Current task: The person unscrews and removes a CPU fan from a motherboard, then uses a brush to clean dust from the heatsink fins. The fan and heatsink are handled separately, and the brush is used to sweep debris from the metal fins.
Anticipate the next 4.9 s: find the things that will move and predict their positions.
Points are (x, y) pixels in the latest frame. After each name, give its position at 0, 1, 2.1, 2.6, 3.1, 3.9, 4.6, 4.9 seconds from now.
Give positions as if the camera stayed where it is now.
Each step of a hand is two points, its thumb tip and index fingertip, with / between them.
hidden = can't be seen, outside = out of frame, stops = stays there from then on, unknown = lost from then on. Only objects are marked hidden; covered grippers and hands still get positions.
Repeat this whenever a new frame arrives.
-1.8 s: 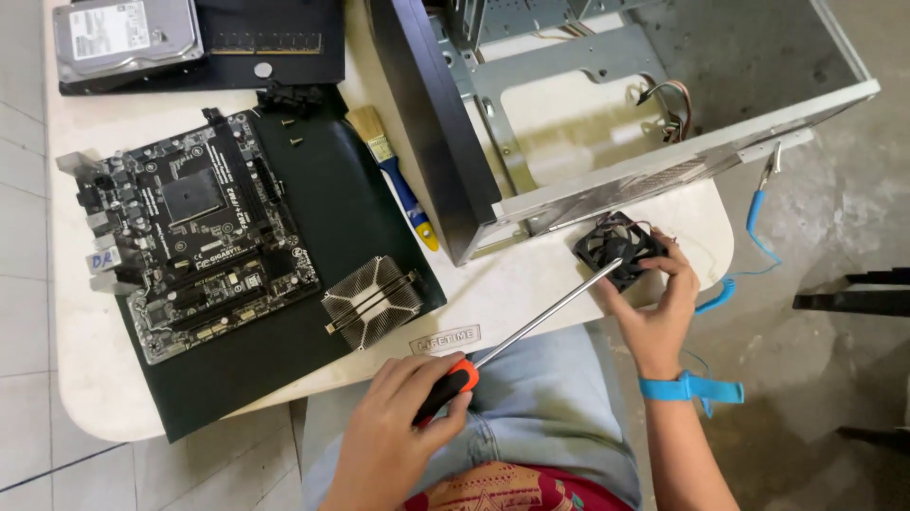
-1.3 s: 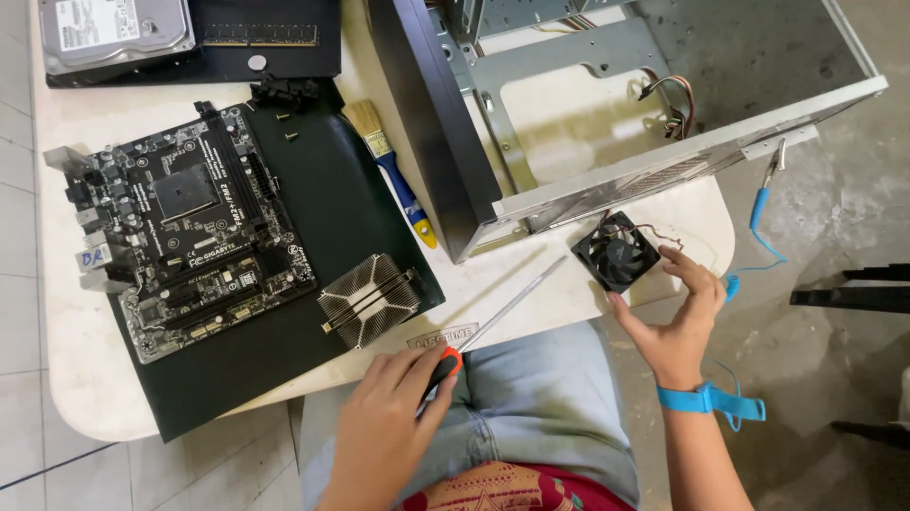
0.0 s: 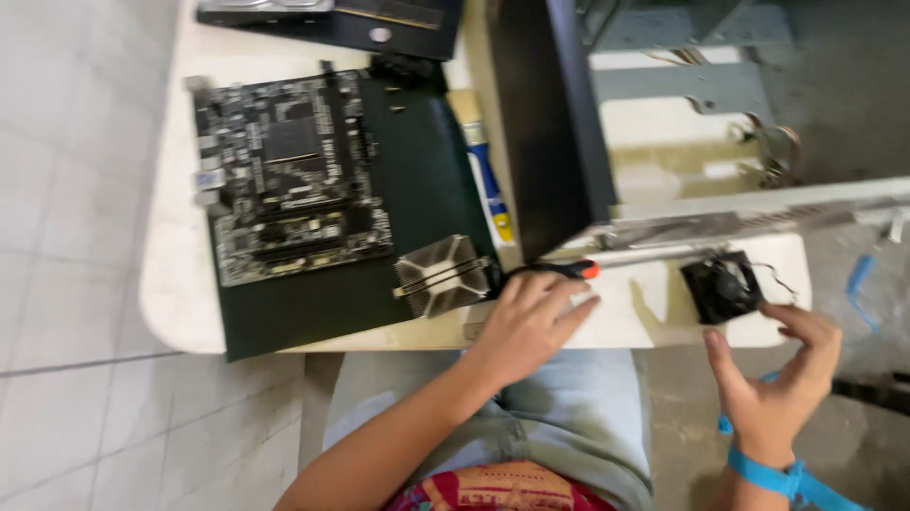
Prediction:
orange and black screwdriver: (600, 267) (542, 291) stops
finned metal heatsink: (442, 277) (443, 279) (388, 276) (380, 274) (454, 254) (463, 257) (475, 300) (473, 309)
blue and yellow paintbrush: (482, 163) (482, 163) (483, 161) (508, 192) (585, 370) (535, 375) (545, 343) (551, 348)
left hand: (566, 306)/(593, 297) (450, 316)/(404, 253) (412, 305)/(338, 261) (400, 314)/(339, 263) (424, 250)/(430, 226) (428, 274)/(440, 213) (457, 356)/(435, 280) (441, 399)/(389, 250)
right hand: (717, 328)/(769, 313) (570, 310)/(583, 320) (482, 247)/(472, 192) (520, 263)/(493, 247) (619, 438)/(615, 409) (549, 397)/(539, 380) (507, 323)/(545, 327) (513, 327)/(555, 324)

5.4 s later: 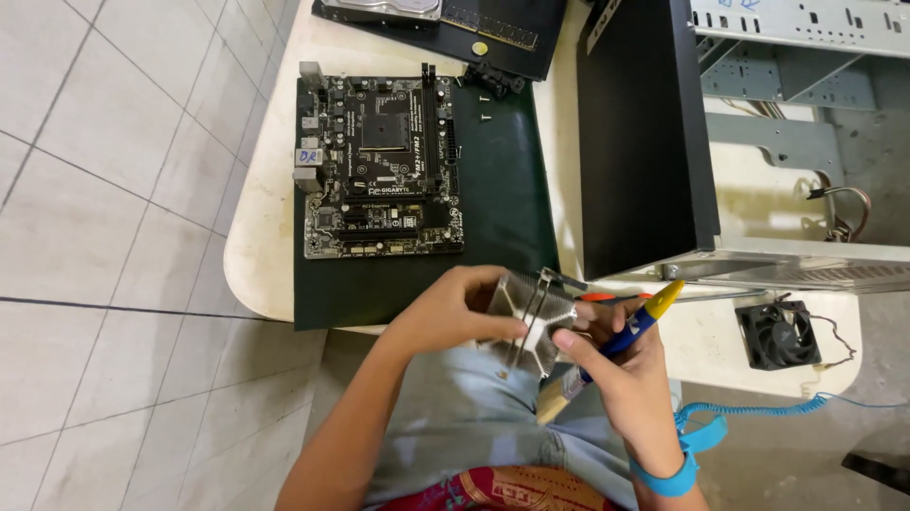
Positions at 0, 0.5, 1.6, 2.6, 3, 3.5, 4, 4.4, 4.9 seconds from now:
finned metal heatsink: (533, 322) (525, 285) (524, 281) (504, 273) (499, 271) (505, 279) (509, 285) (498, 276) (503, 280)
blue and yellow paintbrush: (614, 345) (745, 398) (663, 334) (636, 385) (626, 347) (687, 361) (632, 308) (643, 352) (645, 362)
left hand: (527, 331)/(531, 307) (521, 290)/(523, 270) (522, 284)/(523, 268) (498, 261)/(506, 260) (496, 258)/(509, 263) (498, 266)/(512, 272) (502, 275)/(523, 262) (496, 266)/(511, 269) (500, 270)/(518, 265)
right hand: (566, 337)/(615, 333) (800, 374)/(737, 370) (673, 333)/(650, 319) (628, 397)/(605, 383) (623, 348)/(602, 342) (678, 355)/(659, 341) (648, 327)/(631, 313) (644, 347)/(619, 348) (638, 355)/(615, 356)

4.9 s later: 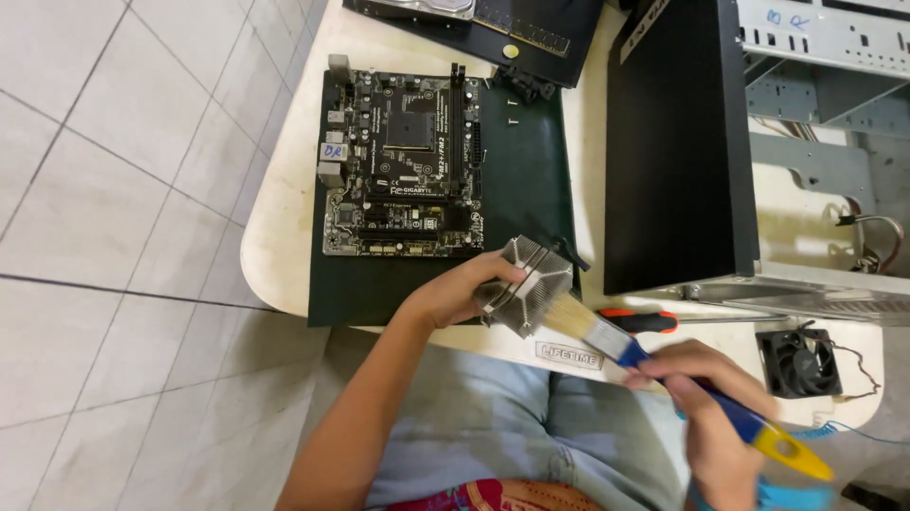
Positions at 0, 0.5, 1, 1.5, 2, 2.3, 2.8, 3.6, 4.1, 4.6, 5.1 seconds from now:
blue and yellow paintbrush: (675, 380) (701, 375) (665, 390) (650, 379) (716, 390) (676, 383) (674, 400) (673, 378) (657, 364) (685, 369) (682, 335)
left hand: (523, 275)/(540, 271) (522, 272)/(542, 266) (517, 266)/(533, 261) (523, 272)/(538, 259) (520, 272)/(529, 279) (518, 274)/(532, 280) (510, 290)/(539, 273) (518, 279)/(535, 264) (522, 280)/(538, 260) (515, 264)/(523, 273) (527, 280)/(538, 278)
right hand: (668, 373)/(643, 372) (703, 396)/(693, 375) (659, 383)/(650, 364) (641, 374)/(632, 358) (703, 381)/(705, 368) (658, 371)/(658, 364) (657, 384)/(660, 360) (655, 359)/(655, 343) (637, 343)/(631, 328) (674, 354)/(671, 337) (671, 323)/(676, 301)

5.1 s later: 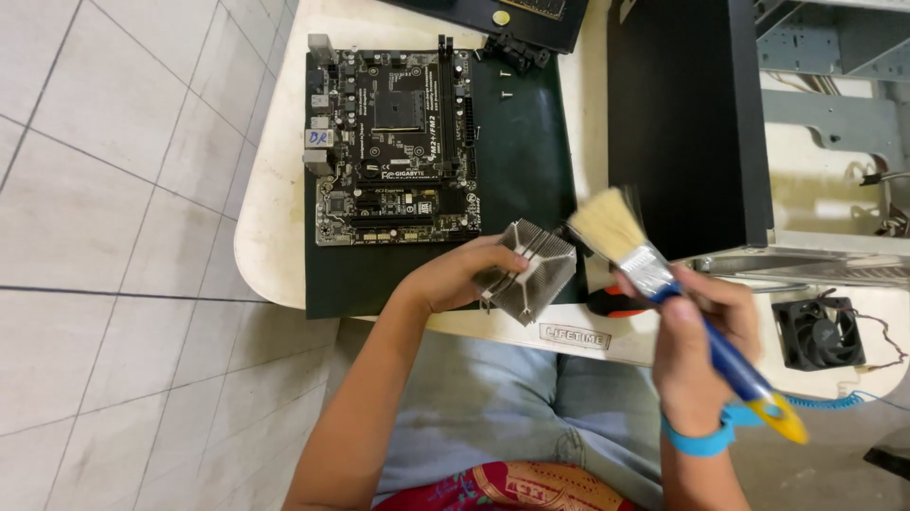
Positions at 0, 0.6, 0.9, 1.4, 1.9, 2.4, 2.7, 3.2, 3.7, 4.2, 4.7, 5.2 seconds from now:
blue and yellow paintbrush: (688, 315) (651, 344) (671, 379) (681, 379) (668, 340) (624, 323) (713, 366) (659, 376) (645, 359) (646, 357) (703, 366) (695, 373)
right hand: (676, 303)/(681, 279) (620, 332)/(624, 310) (620, 361)/(622, 343) (632, 357)/(625, 343) (628, 309)/(631, 292) (592, 318)/(599, 297) (687, 369)/(697, 346) (621, 365)/(632, 350) (613, 350)/(616, 325) (611, 352)/(614, 332) (658, 360)/(657, 332) (654, 368)/(661, 355)

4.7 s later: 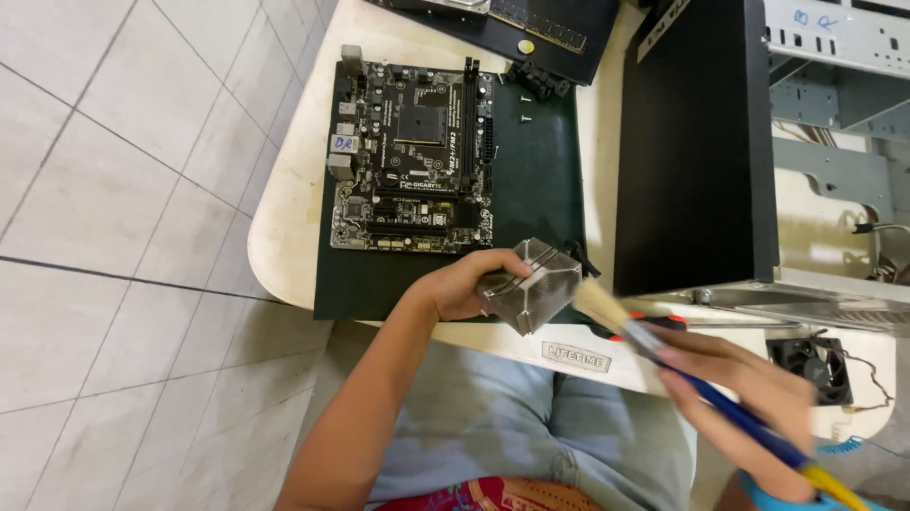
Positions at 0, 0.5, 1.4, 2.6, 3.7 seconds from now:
finned metal heatsink: (530, 285) (533, 287) (537, 290) (540, 288) (520, 241)
blue and yellow paintbrush: (704, 390) (696, 396) (689, 408) (638, 387) (625, 366)
left hand: (528, 271)/(540, 278) (529, 272)/(542, 281) (535, 275)/(548, 288) (538, 273)/(550, 288) (512, 223)/(547, 257)
right hand: (660, 382)/(660, 354) (656, 389)/(663, 377) (654, 402)/(664, 379) (583, 354)/(605, 347) (582, 306)/(619, 305)

